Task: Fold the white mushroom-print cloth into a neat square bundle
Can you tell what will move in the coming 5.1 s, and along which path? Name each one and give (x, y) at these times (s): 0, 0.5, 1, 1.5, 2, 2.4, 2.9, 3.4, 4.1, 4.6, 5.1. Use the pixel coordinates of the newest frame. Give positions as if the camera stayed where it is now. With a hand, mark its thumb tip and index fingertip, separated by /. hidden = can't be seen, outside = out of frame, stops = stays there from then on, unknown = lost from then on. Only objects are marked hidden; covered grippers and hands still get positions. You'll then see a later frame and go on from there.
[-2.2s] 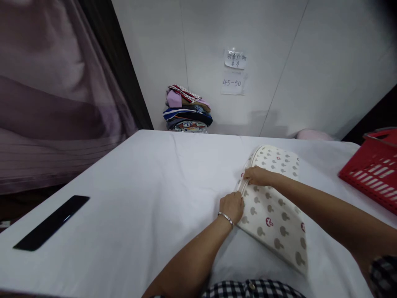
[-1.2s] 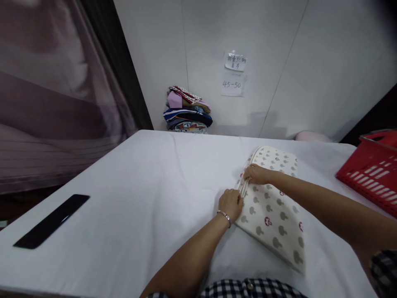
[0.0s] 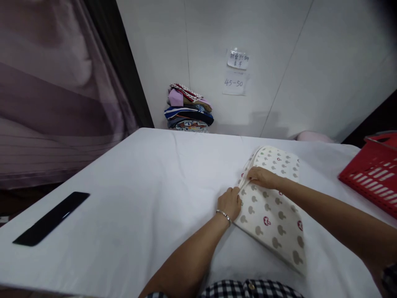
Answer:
right hand: (250, 180)/(248, 182) (248, 180)/(243, 180) (250, 181)/(244, 180) (251, 181)/(244, 180) (249, 181)/(242, 180) (248, 179)/(243, 181) (245, 178)/(244, 179) (245, 176)/(241, 177) (245, 180)/(244, 181) (245, 179)/(241, 179) (270, 169)/(273, 164)

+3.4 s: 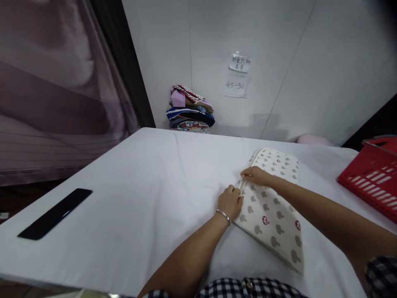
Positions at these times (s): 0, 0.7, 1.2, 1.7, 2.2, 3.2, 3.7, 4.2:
white mushroom-print cloth: (270, 201) (270, 202) (270, 201) (268, 196) (271, 197) (272, 191) stops
left hand: (242, 198)/(240, 196) (239, 196)/(237, 200) (236, 196)/(235, 195) (235, 195)/(234, 195) (239, 200)/(237, 201) (249, 174)/(248, 173) (253, 173)/(250, 174) (252, 172)/(251, 173)
right hand: (245, 176)/(241, 178) (245, 180)/(244, 182) (244, 180)/(240, 179) (269, 171)/(272, 166) (286, 173)/(294, 166) (254, 168)/(255, 170) stops

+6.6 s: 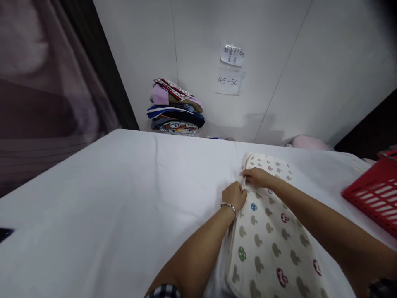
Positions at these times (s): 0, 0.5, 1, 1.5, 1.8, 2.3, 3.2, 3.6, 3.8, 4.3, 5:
right hand: (248, 179)/(244, 180) (248, 180)/(243, 180) (248, 180)/(243, 180) (247, 180)/(242, 179) (247, 180)/(244, 180) (247, 179)/(243, 180) (249, 166)/(244, 166) (250, 168)/(248, 169) stops

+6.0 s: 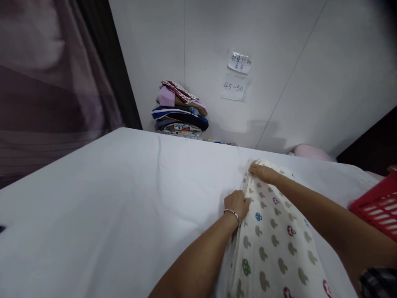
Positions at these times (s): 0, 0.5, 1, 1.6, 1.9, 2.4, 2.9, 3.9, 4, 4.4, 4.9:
white mushroom-print cloth: (275, 226) (275, 226) (274, 226) (273, 222) (277, 224) (221, 218) (284, 223) stops
left hand: (247, 198)/(243, 199) (247, 198)/(243, 200) (247, 199)/(243, 199) (246, 198)/(240, 192) (249, 203)/(240, 199) (190, 208)/(185, 214) (289, 255)/(289, 266) (205, 222)/(206, 229) stops
right hand: (253, 173)/(250, 176) (249, 172)/(243, 171) (252, 171)/(249, 167) (303, 250)/(301, 230) (322, 286)/(322, 262) (275, 273)/(262, 227) unknown

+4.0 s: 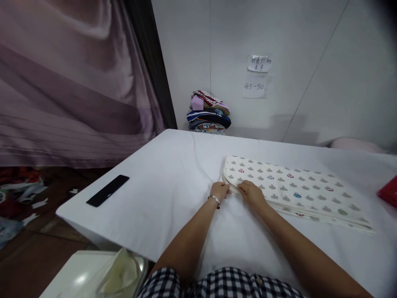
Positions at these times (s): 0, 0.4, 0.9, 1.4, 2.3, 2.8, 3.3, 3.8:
right hand: (239, 188)/(236, 190) (235, 189)/(234, 192) (235, 188)/(233, 191) (235, 189)/(234, 192) (234, 193)/(231, 188) (263, 205)/(255, 196) (262, 201)/(255, 196) (248, 192)/(245, 194)

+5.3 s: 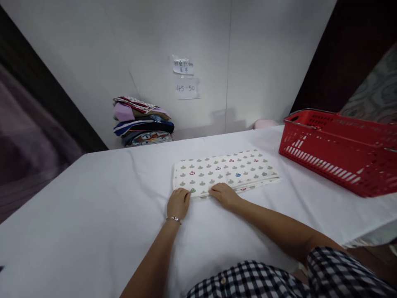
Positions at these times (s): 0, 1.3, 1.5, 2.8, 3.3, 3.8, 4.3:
left hand: (189, 193)/(191, 196) (222, 187)/(227, 185) (223, 188)/(226, 188) (219, 192)/(219, 192) (196, 188)/(191, 180) (190, 178)/(183, 173) (181, 179)/(175, 175)
right hand: (213, 195)/(208, 193) (252, 179)/(251, 182) (255, 181)/(252, 183) (278, 180)/(271, 177) (242, 184)/(238, 175) (223, 174)/(221, 164) (221, 176)/(220, 167)

